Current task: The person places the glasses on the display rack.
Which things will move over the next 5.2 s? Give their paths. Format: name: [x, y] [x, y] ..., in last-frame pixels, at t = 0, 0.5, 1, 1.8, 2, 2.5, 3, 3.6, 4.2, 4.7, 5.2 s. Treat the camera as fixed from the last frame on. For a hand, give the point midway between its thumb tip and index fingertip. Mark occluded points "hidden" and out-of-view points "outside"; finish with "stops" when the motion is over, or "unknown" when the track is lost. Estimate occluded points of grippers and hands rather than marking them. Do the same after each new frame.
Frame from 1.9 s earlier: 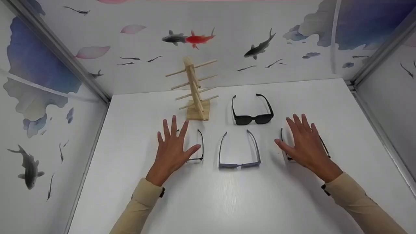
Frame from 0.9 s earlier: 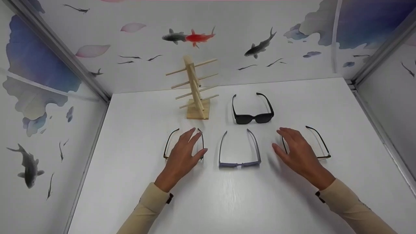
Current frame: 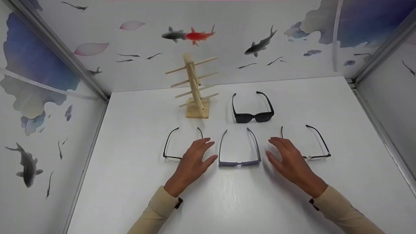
purple-gray sunglasses: [239, 163] [239, 163] [239, 163] [239, 163] [239, 163] [239, 164] [240, 165] [239, 161] [235, 157] [228, 151] [221, 147]
left hand: [219, 150] [224, 153] [230, 154] [225, 152] [224, 152] [223, 153] [223, 153] [223, 150] [217, 146] [209, 142] [203, 139]
right hand: [270, 148] [267, 150] [265, 152] [263, 152] [262, 153] [261, 154] [262, 155] [263, 152] [258, 146] [251, 141] [243, 136]

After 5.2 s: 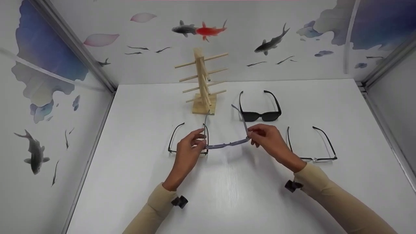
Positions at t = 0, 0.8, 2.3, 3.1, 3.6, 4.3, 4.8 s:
purple-gray sunglasses: [228, 144] [220, 135] [208, 120] [207, 112] stops
left hand: [209, 136] [202, 129] [191, 116] [191, 108] [193, 108] [193, 109] [189, 109]
right hand: [250, 134] [242, 124] [228, 109] [227, 101] [229, 100] [228, 103] [232, 103]

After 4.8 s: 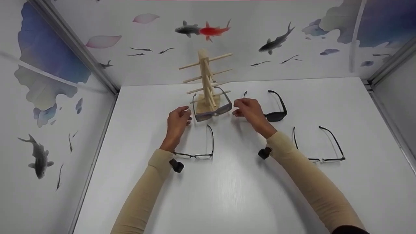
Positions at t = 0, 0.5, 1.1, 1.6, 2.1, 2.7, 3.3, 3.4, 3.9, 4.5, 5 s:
thin black-framed eyeglasses: [193, 155] [193, 155] [193, 155] [193, 155] [193, 155] [193, 155] [193, 156] [193, 156] [198, 159] [208, 161] [214, 160]
left hand: [193, 110] [187, 117] [180, 127] [176, 135] [175, 142] [178, 146] [179, 147] [179, 146] [182, 150] [191, 152] [197, 152]
right hand: [237, 104] [241, 113] [235, 129] [233, 134] [228, 142] [220, 150] [216, 153] [215, 152] [219, 152] [230, 153] [237, 151]

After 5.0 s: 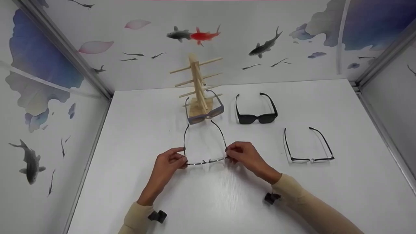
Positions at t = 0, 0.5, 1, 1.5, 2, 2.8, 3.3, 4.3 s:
thin black-framed eyeglasses: [207, 162] [211, 158] [212, 153] [212, 147] [211, 140] [210, 130] [209, 124] [207, 115]
left hand: [190, 155] [193, 152] [194, 148] [193, 141] [192, 134] [190, 123] [189, 118] [188, 110]
right hand: [229, 152] [233, 148] [234, 143] [234, 136] [233, 129] [231, 118] [230, 112] [228, 103]

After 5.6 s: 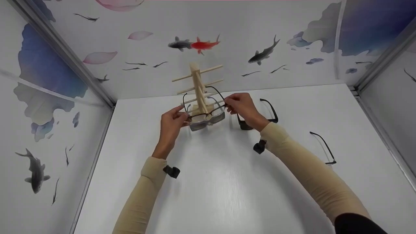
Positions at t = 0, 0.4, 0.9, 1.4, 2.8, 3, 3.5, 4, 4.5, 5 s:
left hand: [189, 110] [189, 109] [189, 110] [184, 113] [206, 136] [211, 138] [226, 140] [242, 142] [255, 146] [268, 152]
right hand: [227, 102] [226, 101] [225, 101] [231, 103] [284, 120] [293, 124] [315, 132] [334, 140] [339, 147] [335, 153]

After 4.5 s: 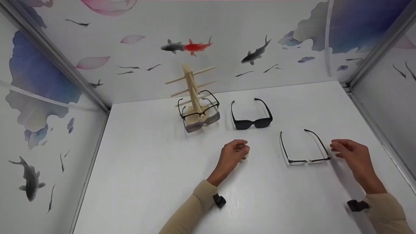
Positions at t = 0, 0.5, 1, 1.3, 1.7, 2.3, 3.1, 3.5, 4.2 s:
thin black-framed eyeglasses: [309, 161] [309, 161] [309, 161] [309, 161] [308, 161] [307, 161] [299, 162] [295, 161] [281, 157]
left hand: [251, 146] [264, 151] [277, 153] [283, 152] [287, 153] [288, 155] [280, 153] [277, 150] [263, 147]
right hand: [333, 143] [330, 149] [329, 150] [328, 151] [328, 151] [327, 153] [320, 154] [317, 153] [306, 149]

